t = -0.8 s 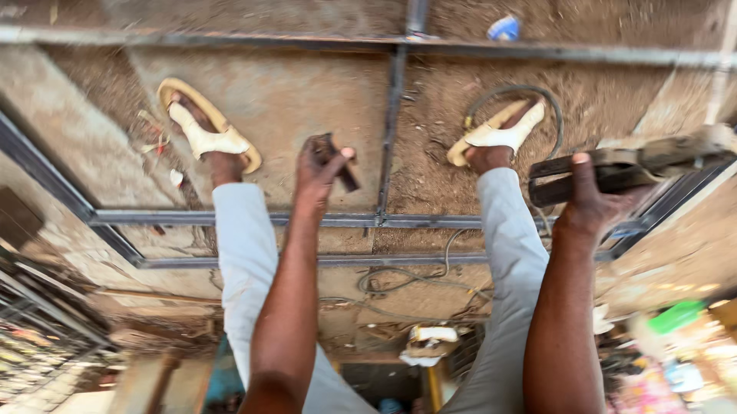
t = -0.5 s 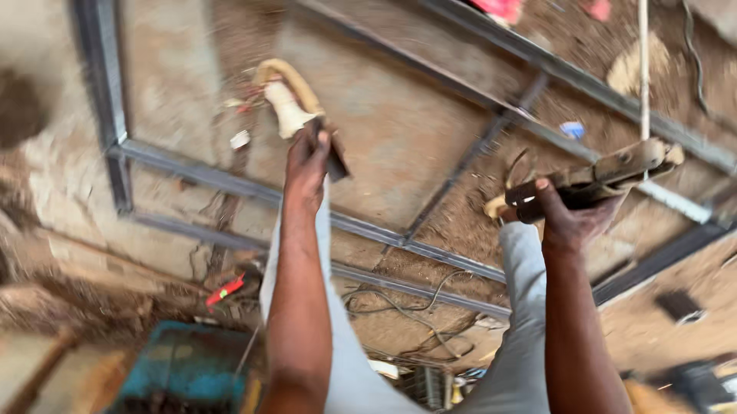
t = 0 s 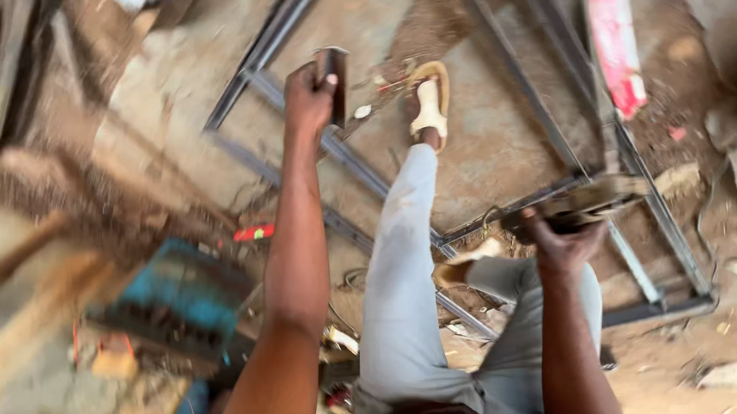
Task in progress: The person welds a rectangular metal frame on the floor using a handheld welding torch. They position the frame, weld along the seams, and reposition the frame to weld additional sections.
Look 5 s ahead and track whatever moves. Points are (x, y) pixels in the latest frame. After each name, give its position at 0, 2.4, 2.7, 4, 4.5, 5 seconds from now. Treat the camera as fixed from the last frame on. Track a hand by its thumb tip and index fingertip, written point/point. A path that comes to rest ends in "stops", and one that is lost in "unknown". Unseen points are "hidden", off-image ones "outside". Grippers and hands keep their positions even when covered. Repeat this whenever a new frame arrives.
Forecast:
welding torch (electrode holder with rod): (578, 205) outside outside outside outside outside
short rusty metal piece: (334, 85) outside outside outside outside outside
left hand: (333, 78)/(328, 84) outside outside outside unknown
right hand: (527, 213)/(596, 192) outside outside outside outside outside

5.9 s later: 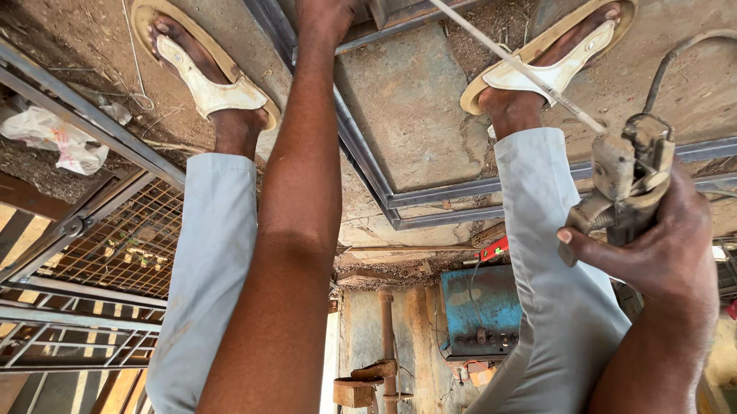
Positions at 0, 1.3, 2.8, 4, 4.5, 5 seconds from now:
welding torch (electrode holder with rod): (628, 190) (579, 173) (552, 151) (545, 137) (550, 128) (581, 123)
short rusty metal piece: (375, 12) outside outside outside outside outside
right hand: (567, 236)/(617, 170) (530, 221)/(570, 152) (510, 205)/(552, 143) (500, 193)/(544, 124) (503, 189)/(544, 113) (516, 189)/(580, 115)

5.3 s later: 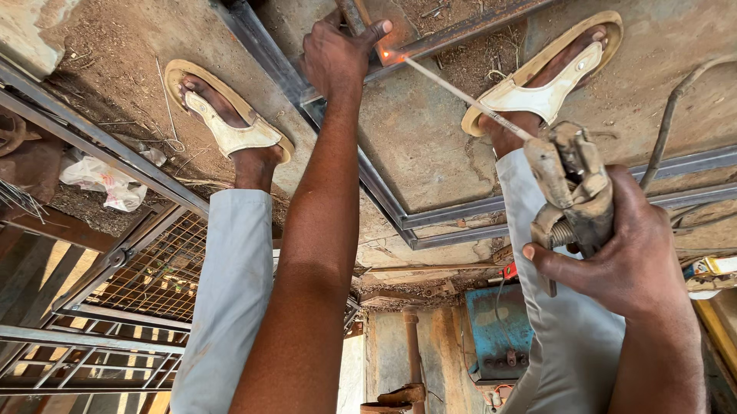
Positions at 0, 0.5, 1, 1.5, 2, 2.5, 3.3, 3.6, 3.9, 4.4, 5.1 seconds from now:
welding torch (electrode holder with rod): (573, 193) (571, 191) (584, 190) (570, 199) (476, 159) (481, 141) (474, 122) (474, 124) (467, 119) (466, 117) (453, 124)
left hand: (389, 28)/(350, 18) (387, 18)/(340, 17) (378, 16)/(345, 28) (371, 16)/(333, 16) (363, 192)/(369, 183) (460, 197)/(448, 170) (482, 190)/(459, 160) (481, 186)/(459, 162) (477, 183)/(456, 159) (475, 183)/(455, 160) (471, 186)/(453, 163)
right hand: (534, 252)/(577, 181) (530, 247)/(572, 175) (539, 245)/(583, 181) (533, 249)/(567, 185) (464, 207)/(490, 156) (465, 191)/(479, 142) (458, 174)/(472, 124) (458, 173)/(477, 124) (454, 169)/(476, 122) (455, 168)/(477, 120) (451, 175)/(476, 119)

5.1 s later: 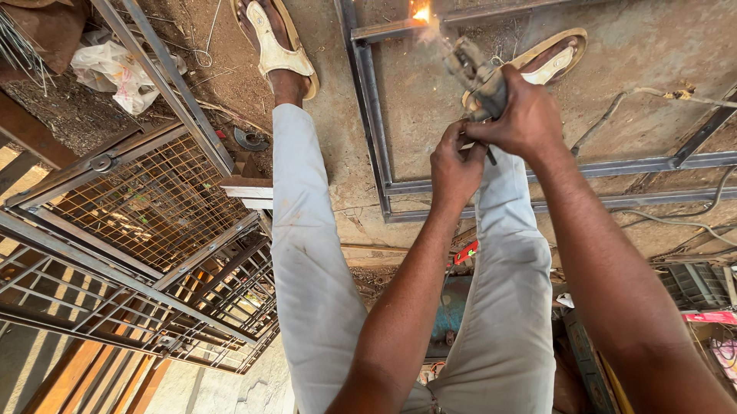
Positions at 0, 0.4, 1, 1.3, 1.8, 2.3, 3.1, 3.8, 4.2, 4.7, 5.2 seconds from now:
welding torch (electrode holder with rod): (479, 80) (461, 97) (453, 97) (445, 93) (429, 88) (425, 87) (424, 109) (422, 103) (422, 101) stops
left hand: (483, 142)/(470, 120) (467, 151)/(454, 125) (460, 149)/(453, 129) (451, 146)/(444, 125) (435, 130)/(434, 119) (432, 129)/(429, 114) (438, 157)/(430, 131) (437, 163)/(430, 127) (436, 155)/(431, 127) (435, 146)/(433, 125) (435, 147)/(433, 126)
right hand: (468, 127)/(500, 80) (458, 141)/(487, 94) (452, 137)/(482, 97) (442, 136)/(475, 98) (428, 116)/(453, 82) (426, 114)/(453, 88) (425, 134)/(447, 107) (423, 131)/(446, 103) (425, 129)/(447, 99) stops

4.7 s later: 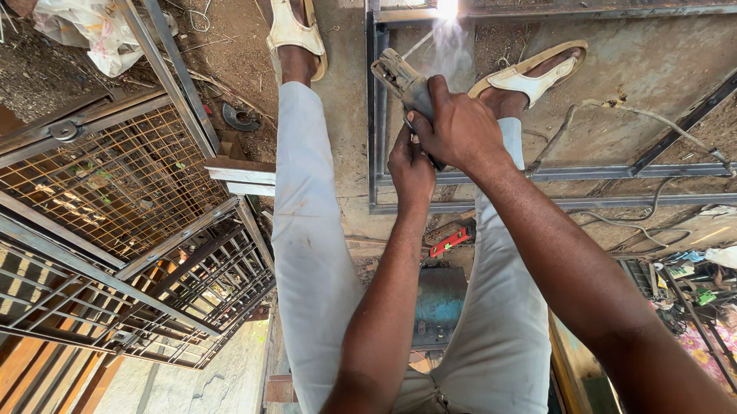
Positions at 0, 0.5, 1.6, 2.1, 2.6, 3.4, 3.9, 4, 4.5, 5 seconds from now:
welding torch (electrode holder with rod): (409, 90) (407, 86) (409, 86) (409, 83) (410, 83) (417, 77) stops
left hand: (417, 138)/(415, 116) (417, 138)/(414, 117) (418, 137)/(419, 119) (422, 138)/(414, 113) (420, 134)/(415, 112) (421, 124)/(418, 108) stops
right hand: (414, 118)/(438, 87) (413, 115)/(436, 85) (415, 114)/(437, 86) (414, 112)/(438, 83) (415, 110)/(439, 84) (420, 106)/(443, 77) (418, 104)/(441, 75) stops

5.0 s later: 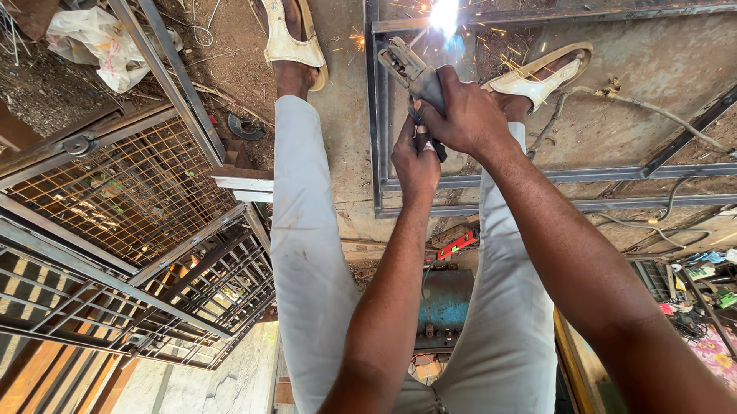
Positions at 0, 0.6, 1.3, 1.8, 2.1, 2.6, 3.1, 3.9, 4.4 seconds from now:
welding torch (electrode holder with rod): (417, 78) (416, 76) (424, 77) (470, 137) (610, 278) (543, 299) (571, 262) (623, 231) (629, 219)
left hand: (423, 125)/(418, 110) (422, 125)/(417, 107) (428, 123)/(431, 110) (448, 178)/(447, 164) (353, 157)/(348, 142) (446, 135)/(445, 121) (501, 126)/(494, 107) (434, 235)/(417, 223) (550, 218)/(549, 205)
right hand: (420, 106)/(445, 79) (419, 105)/(443, 79) (426, 103)/(448, 75) (464, 163)/(489, 131) (597, 249)/(619, 233) (541, 307)/(555, 297) (566, 273)/(580, 262) (614, 244)/(629, 240) (618, 235)/(642, 229)

